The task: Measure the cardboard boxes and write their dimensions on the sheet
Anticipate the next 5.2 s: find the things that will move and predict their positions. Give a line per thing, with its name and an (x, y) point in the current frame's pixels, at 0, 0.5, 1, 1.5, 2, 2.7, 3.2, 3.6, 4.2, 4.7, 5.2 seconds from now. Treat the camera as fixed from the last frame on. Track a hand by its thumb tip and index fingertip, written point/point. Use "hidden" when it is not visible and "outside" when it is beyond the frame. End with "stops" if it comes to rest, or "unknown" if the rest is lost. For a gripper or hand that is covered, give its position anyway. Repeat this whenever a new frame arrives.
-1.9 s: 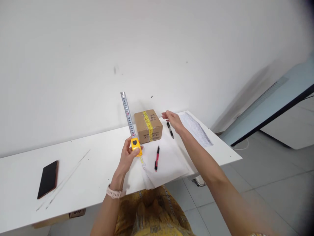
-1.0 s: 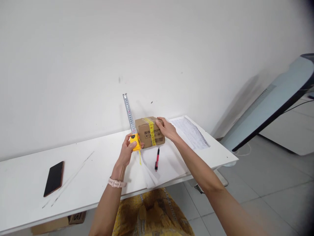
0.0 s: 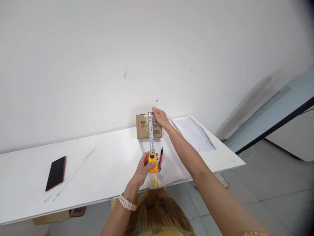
cardboard box with yellow tape: (149, 126) (148, 126) (148, 126) (148, 126) (154, 126) (166, 129) (166, 130) (171, 126) stops
yellow tape measure: (153, 163) (153, 163) (153, 162) (153, 162) (143, 165) (149, 146) (157, 147) (166, 148) (163, 162) (165, 164) (165, 165)
left hand: (157, 163)/(154, 155) (156, 163)/(154, 155) (157, 162)/(154, 154) (157, 163)/(154, 154) (142, 167)/(144, 154) (149, 146)/(150, 139) (160, 148)/(157, 140) (168, 149)/(165, 141) (163, 163)/(164, 155) (166, 166)/(167, 157) (167, 168)/(168, 157)
right hand: (152, 107)/(153, 116) (149, 110)/(154, 116) (149, 110)/(155, 116) (150, 110)/(155, 116) (156, 110)/(161, 117) (180, 112)/(174, 118) (177, 109)/(172, 118) (180, 114)/(178, 116) (183, 116)/(178, 112) (183, 118)/(175, 116) (183, 118)/(176, 117)

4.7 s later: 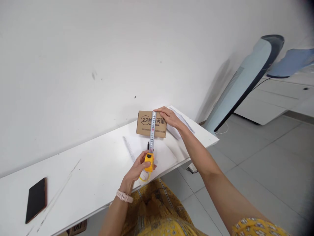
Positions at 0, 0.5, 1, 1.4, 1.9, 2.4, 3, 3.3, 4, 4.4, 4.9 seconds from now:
cardboard box with yellow tape: (152, 124) (152, 124) (149, 131) (144, 126) stops
yellow tape measure: (149, 162) (150, 162) (133, 174) (131, 177) (121, 167) (117, 171) stops
red and black pen: (148, 150) (148, 150) (148, 150) (148, 150) (146, 158) (160, 149) (152, 165) (150, 168) stops
left hand: (151, 163)/(152, 153) (153, 165)/(153, 154) (133, 171)/(134, 165) (133, 173)/(133, 169) (125, 168)/(119, 164) (147, 177)/(145, 166) (148, 188)/(149, 182) (149, 188)/(149, 185) (148, 187)/(147, 182) stops
right hand: (160, 113)/(153, 112) (160, 113)/(154, 113) (154, 132)/(153, 123) (148, 130)/(144, 128) (149, 151)/(148, 154) (156, 152)/(157, 151) (145, 164)/(146, 163) (142, 170)/(147, 173) stops

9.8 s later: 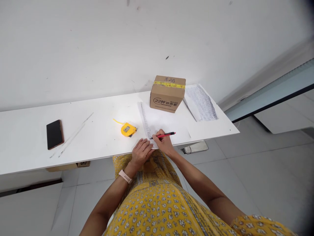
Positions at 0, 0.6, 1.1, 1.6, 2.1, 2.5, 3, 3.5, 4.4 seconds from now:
cardboard box with yellow tape: (167, 94) (167, 94) (167, 94) (164, 96) (166, 106) (164, 110) stops
yellow tape measure: (129, 130) (129, 130) (128, 130) (125, 131) (134, 120) (155, 143) (150, 132) (153, 139) (150, 125)
red and black pen: (163, 135) (172, 133) (178, 127) stops
left hand: (153, 149)/(154, 146) (154, 151)/(154, 147) (132, 132)/(123, 123) (129, 132)/(121, 126) (131, 121)/(133, 114) (157, 148)/(155, 135) (157, 141)/(145, 120) (160, 148)/(157, 126) (156, 126)/(149, 117)
right hand: (153, 135)/(157, 139) (167, 128)/(163, 126) (176, 107)/(181, 95) (163, 105)/(165, 88) (166, 126)/(165, 118) (173, 133)/(167, 130) (160, 140)/(159, 131) (163, 142)/(162, 137) (167, 125)/(168, 122)

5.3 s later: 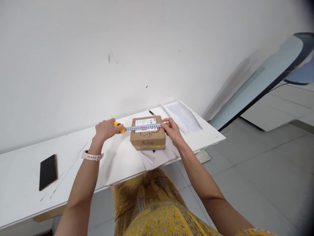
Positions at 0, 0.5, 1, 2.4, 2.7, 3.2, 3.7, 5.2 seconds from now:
yellow tape measure: (119, 128) (120, 128) (119, 128) (121, 127) (122, 135) (156, 159) (156, 169) (151, 173)
right hand: (160, 122)/(162, 123) (161, 123)/(162, 123) (161, 123)/(162, 123) (162, 123)/(161, 123) (164, 120)/(162, 123) (147, 115)/(146, 117) (148, 118)/(146, 121) (146, 123)/(150, 122)

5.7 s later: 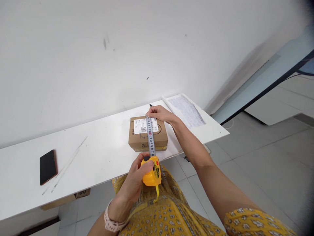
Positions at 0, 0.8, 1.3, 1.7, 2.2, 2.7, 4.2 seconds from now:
cardboard box with yellow tape: (148, 134) (148, 134) (150, 130) (145, 129) (147, 124) (150, 131) (157, 136)
yellow tape measure: (152, 171) (127, 165) (125, 157) (128, 158) (135, 164) (154, 175) (161, 176)
left hand: (154, 160)/(153, 157) (128, 162)/(126, 150) (125, 153)/(126, 145) (124, 155)/(126, 149) (136, 161)/(133, 152) (156, 170)/(153, 160) (167, 173)/(161, 163)
right hand: (146, 118)/(150, 118) (170, 103)/(162, 104) (160, 134)/(163, 110) (140, 110)/(143, 105) (151, 106)/(154, 107) (160, 114)/(161, 103) (167, 120)/(153, 115)

